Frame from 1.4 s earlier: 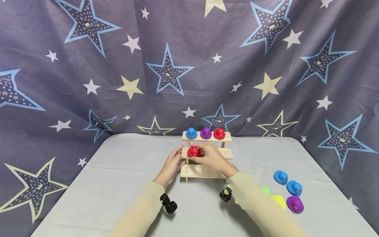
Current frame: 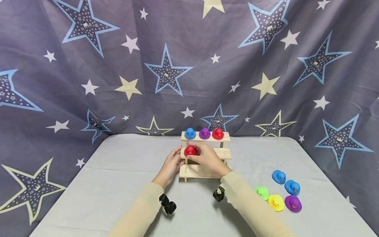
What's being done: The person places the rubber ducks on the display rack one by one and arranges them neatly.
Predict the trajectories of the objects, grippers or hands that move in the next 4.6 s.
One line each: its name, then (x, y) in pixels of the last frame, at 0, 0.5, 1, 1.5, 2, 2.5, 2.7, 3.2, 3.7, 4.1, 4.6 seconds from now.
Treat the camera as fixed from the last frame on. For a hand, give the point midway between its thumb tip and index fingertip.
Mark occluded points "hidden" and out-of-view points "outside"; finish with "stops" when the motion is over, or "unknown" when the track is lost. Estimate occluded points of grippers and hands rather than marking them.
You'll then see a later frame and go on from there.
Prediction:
right hand: (185, 150) (186, 150) (192, 150) (204, 154) (219, 161) (231, 171) (236, 175) (246, 187) (249, 193) stops

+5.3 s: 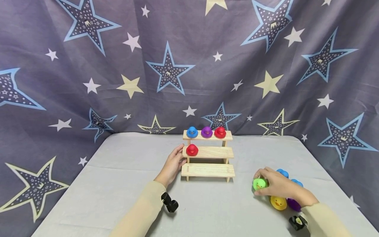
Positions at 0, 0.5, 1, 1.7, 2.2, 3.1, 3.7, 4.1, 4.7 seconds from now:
green rubber duck: (259, 185) (251, 174) (238, 166) (220, 156) (210, 153) (207, 151) stops
right hand: (250, 186) (241, 175) (231, 167) (214, 157) (204, 154) (202, 151) (202, 151) (204, 151) (215, 153)

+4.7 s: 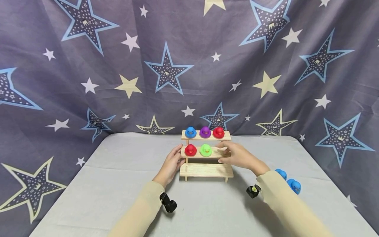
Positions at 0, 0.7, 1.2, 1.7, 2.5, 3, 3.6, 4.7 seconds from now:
blue rubber duck: (281, 174) (281, 174) (281, 174) (281, 174) (280, 175) (280, 175) (280, 174) (270, 163)
right hand: (213, 153) (239, 156) (253, 161) (268, 168) (272, 176) (272, 175) (272, 174) (261, 165)

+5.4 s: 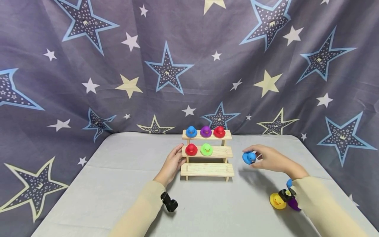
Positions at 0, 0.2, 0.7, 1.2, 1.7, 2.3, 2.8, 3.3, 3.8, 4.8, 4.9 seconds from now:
blue rubber duck: (249, 158) (243, 157) (230, 153) (225, 151) stops
right hand: (243, 158) (237, 157) (223, 153) (218, 151) (218, 150) (217, 151) (218, 150) (218, 150) (220, 149) (240, 160) (243, 163)

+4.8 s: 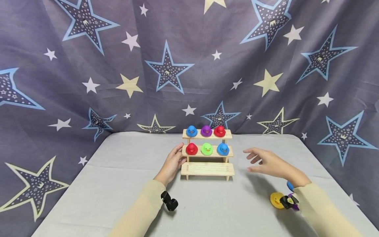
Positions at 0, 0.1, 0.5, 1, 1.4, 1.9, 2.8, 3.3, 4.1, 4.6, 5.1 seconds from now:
yellow rubber duck: (277, 200) (277, 200) (277, 200) (277, 200) (277, 200) (277, 200) (273, 194) (260, 185) (230, 175) (211, 173) (200, 171)
right hand: (241, 160) (243, 162) (254, 172) (262, 188) (266, 196) (267, 199) (264, 196) (251, 187) (223, 176) (204, 174) (194, 171)

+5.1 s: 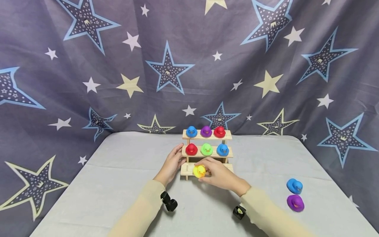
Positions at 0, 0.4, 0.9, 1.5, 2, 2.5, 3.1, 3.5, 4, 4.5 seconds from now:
yellow rubber duck: (200, 172) (195, 170) (192, 169) stops
right hand: (193, 172) (189, 170) (187, 169) (186, 168) (187, 168) (189, 168) (201, 172) (214, 175) (238, 176) (262, 173)

